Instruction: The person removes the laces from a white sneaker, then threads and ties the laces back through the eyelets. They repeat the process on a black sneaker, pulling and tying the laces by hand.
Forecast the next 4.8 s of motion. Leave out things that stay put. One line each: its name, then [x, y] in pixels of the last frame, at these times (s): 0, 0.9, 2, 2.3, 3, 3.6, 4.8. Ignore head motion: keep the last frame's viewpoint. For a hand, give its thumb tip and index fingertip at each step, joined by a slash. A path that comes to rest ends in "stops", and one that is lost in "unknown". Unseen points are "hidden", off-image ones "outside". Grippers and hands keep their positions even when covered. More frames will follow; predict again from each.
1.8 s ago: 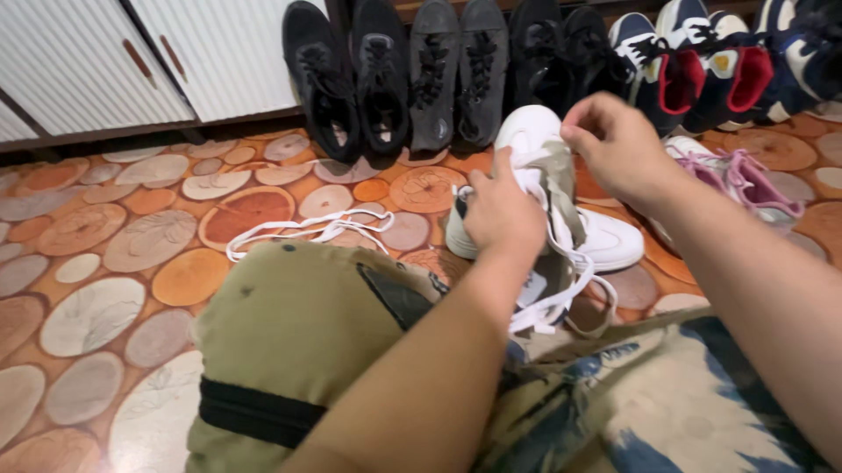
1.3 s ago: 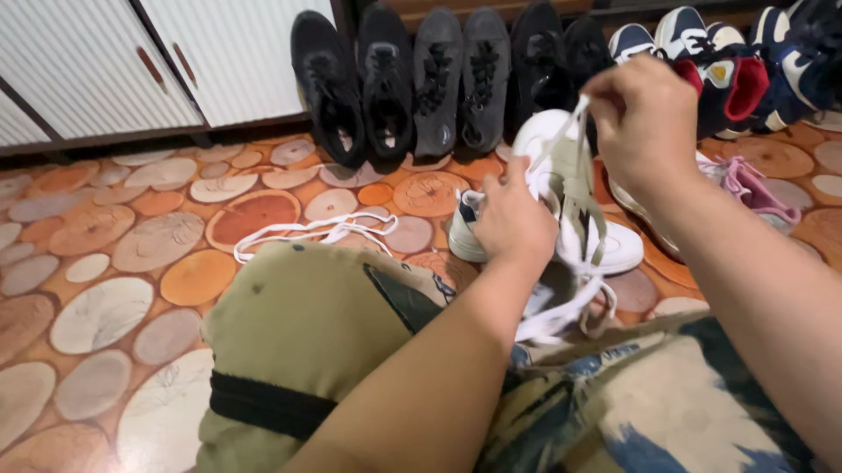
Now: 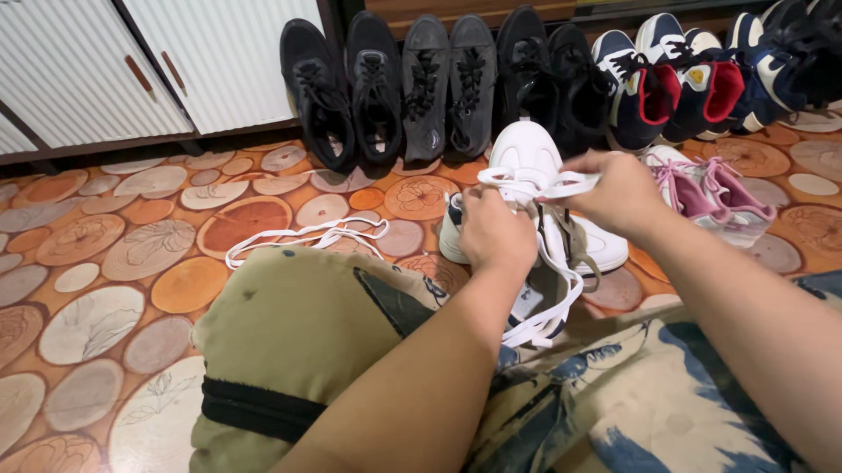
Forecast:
white shoelace: [553, 230] [583, 137] [548, 252] [555, 243] [567, 262] [584, 177] [607, 152]
left hand: [520, 209]/[495, 192] [502, 210]/[480, 178] [522, 211]/[488, 174] [517, 214]/[490, 177] [530, 199]/[485, 181] [519, 214]/[489, 178] [516, 215]/[484, 181]
right hand: [545, 203]/[569, 169] [785, 16]/[781, 23] [541, 185]/[559, 194] [616, 143]/[602, 142] [531, 189]/[542, 178] [612, 78]/[607, 89] outside

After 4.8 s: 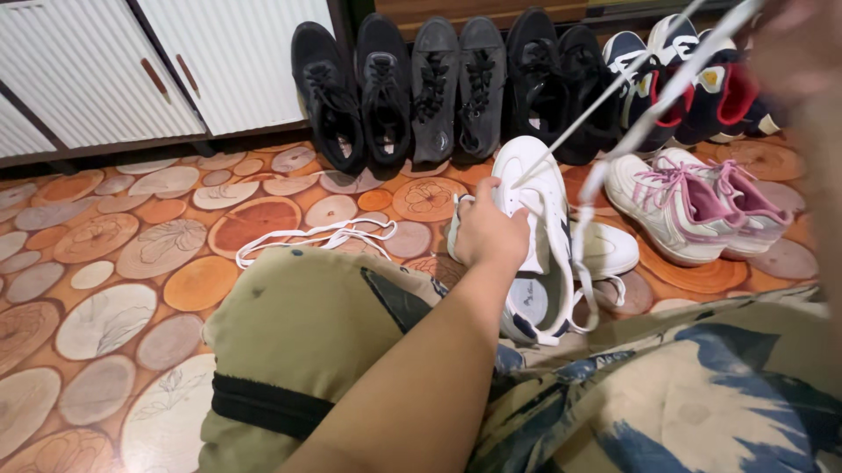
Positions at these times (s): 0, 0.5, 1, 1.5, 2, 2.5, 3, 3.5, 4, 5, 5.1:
white sneaker with navy stripes: [539, 236] [545, 238] [549, 228] [547, 235] [546, 241] [531, 229] [522, 241] [522, 241] [522, 241] [533, 241] [536, 233]
white shoelace: [618, 151] [637, 284] [614, 265] [608, 266] [589, 190] [596, 295] [598, 184] [429, 152] [378, 181] [319, 222] [319, 222]
left hand: [525, 214]/[494, 180] [533, 211]/[501, 181] [539, 207]/[516, 164] [552, 208]/[521, 174] [531, 204]/[507, 176] [520, 192]/[485, 177] [632, 226]/[575, 126] [392, 151]/[395, 140] [335, 182]/[326, 165] [471, 230]/[481, 197] [466, 231]/[474, 212]
right hand: outside [567, 173]/[574, 169] [565, 139]/[558, 148] [569, 134]/[564, 141] [617, 67]/[607, 83] [592, 313]/[593, 298] [615, 194]/[600, 182] [441, 132]/[431, 136] [417, 151]/[411, 151] [550, 291]/[567, 286] [566, 285]/[570, 286]

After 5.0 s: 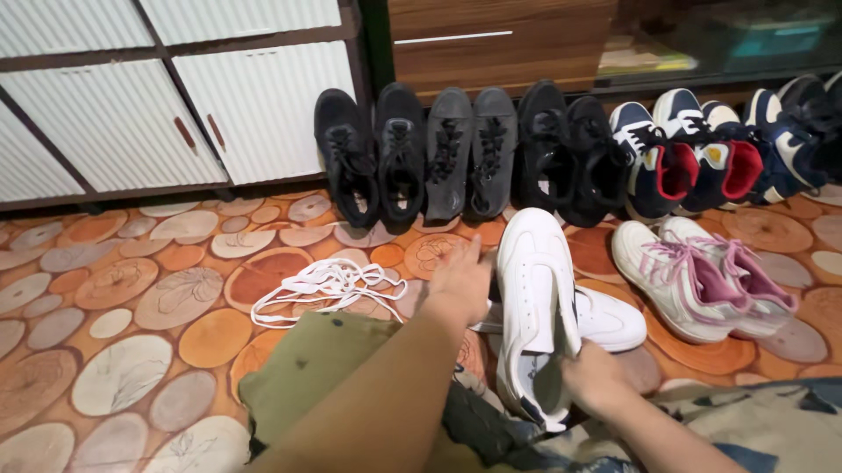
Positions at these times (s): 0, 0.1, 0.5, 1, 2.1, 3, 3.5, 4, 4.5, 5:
white sneaker with navy stripes: [537, 309] [539, 302] [621, 270] [566, 311] [662, 301] hidden hidden hidden [661, 303] [661, 303]
white sneaker with navy stripes: [595, 319] [595, 319] [520, 285] [488, 287] [592, 287] [603, 290] stops
black sneaker: [346, 156] [346, 156] [346, 156] [346, 156] [346, 156] [346, 156] [323, 137] [311, 140] [310, 177] [364, 219]
black sneaker: [400, 152] [400, 152] [400, 152] [400, 152] [400, 152] [400, 152] [365, 133] [352, 136] [351, 167] [432, 220]
black shoelace: [345, 152] [345, 152] [345, 152] [345, 152] [345, 152] [345, 152] [345, 152] [309, 131] [300, 163] [357, 195]
left hand: [478, 296]/[486, 263] [474, 297]/[480, 277] [475, 301]/[482, 291] [492, 304]/[473, 304] [618, 309]/[607, 304] [386, 246]/[376, 227] [395, 232]/[382, 228] [378, 225]/[374, 225] [384, 273]/[384, 268] [417, 309]/[419, 303]
right hand: [561, 355]/[579, 347] [577, 348]/[582, 348] [641, 321]/[651, 326] [585, 323]/[595, 336] [706, 289]/[720, 297] [433, 235]/[441, 210] [422, 230]/[420, 227] [416, 233]/[410, 223] [436, 254]/[429, 237] [488, 307]/[481, 288]

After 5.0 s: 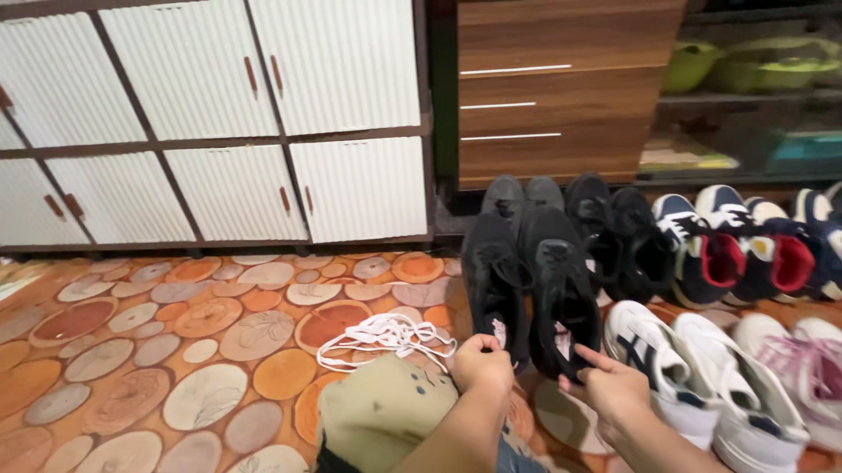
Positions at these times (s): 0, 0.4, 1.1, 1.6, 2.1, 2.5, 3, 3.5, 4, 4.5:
black sneaker: [495, 289] [533, 335] [561, 366] [608, 370] [635, 408] [647, 415] [640, 442] [644, 461] [649, 469] outside
black sneaker: [560, 292] [604, 377] [627, 404] [571, 375] stops
black shoelace: [497, 267] [533, 288] [569, 323] [614, 328] [639, 379] [652, 389] [645, 401] [665, 383] [654, 384] [647, 380]
left hand: [496, 357]/[500, 352] [503, 373]/[509, 365] [530, 391]/[524, 381] [562, 399]/[554, 394] [599, 437]/[528, 374] [612, 422]/[583, 362] [605, 459]/[567, 356] [598, 455]/[576, 355] [612, 464]/[587, 357] [636, 438]/[625, 380]
right hand: [580, 374]/[572, 348] [632, 429]/[614, 406] [657, 404]/[661, 370] [620, 399]/[611, 394] [628, 452]/[648, 432] [643, 448]/[665, 429] [671, 397]/[668, 375] [780, 304]/[774, 306] [798, 370]/[803, 347] [671, 362]/[656, 338]

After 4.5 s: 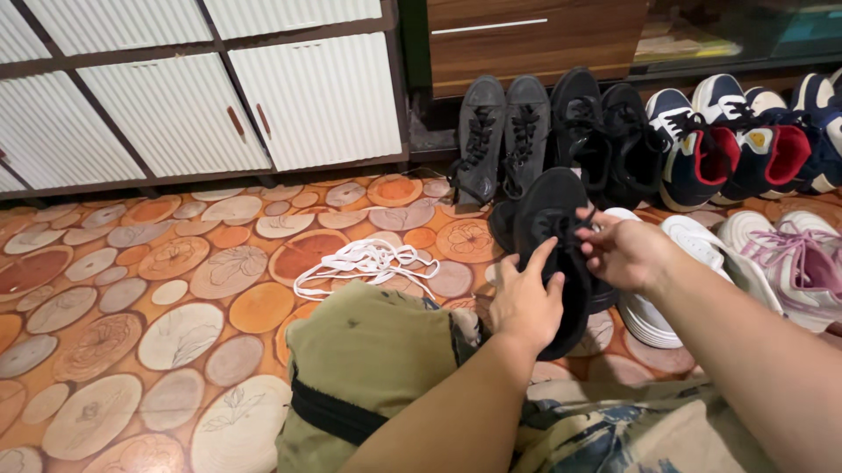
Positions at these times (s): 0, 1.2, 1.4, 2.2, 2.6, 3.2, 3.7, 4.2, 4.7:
left hand: [561, 276]/[552, 238] [560, 265]/[549, 249] [558, 256]/[550, 248] [533, 247]/[524, 233] [421, 224]/[438, 238] [549, 302]/[504, 252] [534, 293]/[504, 247] [530, 298]/[509, 248] [539, 290]/[524, 231]
right hand: [591, 234]/[580, 218] [571, 278]/[588, 257] [578, 276]/[589, 253] [608, 272]/[607, 254] [618, 267]/[639, 278] [605, 244]/[609, 262] [840, 155]/[815, 170] [705, 234]/[702, 242] [568, 254]/[567, 229]

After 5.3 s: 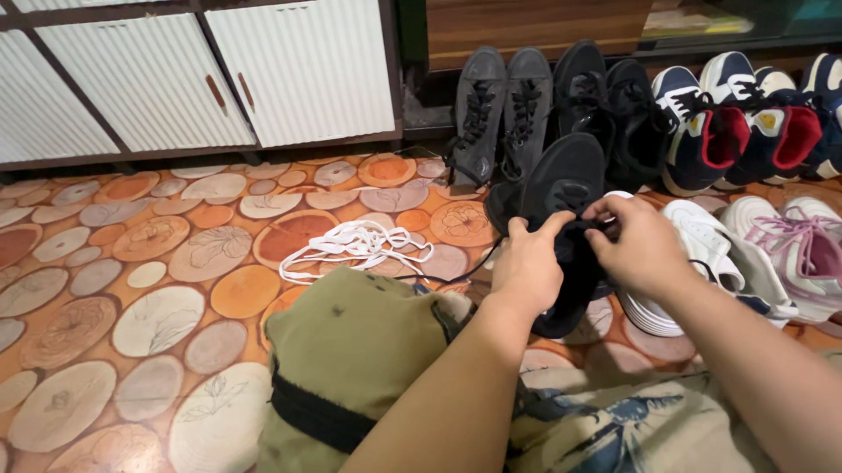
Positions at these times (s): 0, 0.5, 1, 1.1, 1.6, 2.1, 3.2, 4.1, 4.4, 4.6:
black shoelace: [570, 204] [573, 210] [578, 213] [577, 215] [575, 211] [558, 206] [551, 211] [580, 218] [573, 220] [568, 217]
left hand: [545, 262]/[572, 211] [543, 263]/[566, 223] [572, 238]/[564, 226] [571, 236]/[559, 230] [557, 230]/[554, 224] [553, 210]/[542, 220] [542, 282]/[500, 229] [534, 270]/[502, 217] [538, 271]/[506, 213] [544, 266]/[508, 212]
right hand: [589, 235]/[589, 218] [591, 243]/[588, 221] [599, 234]/[592, 229] [600, 231]/[593, 232] [624, 219]/[606, 224] [581, 227]/[594, 243] [575, 233]/[577, 215] [682, 200]/[675, 213] [615, 207]/[639, 215] [587, 220]/[603, 219]

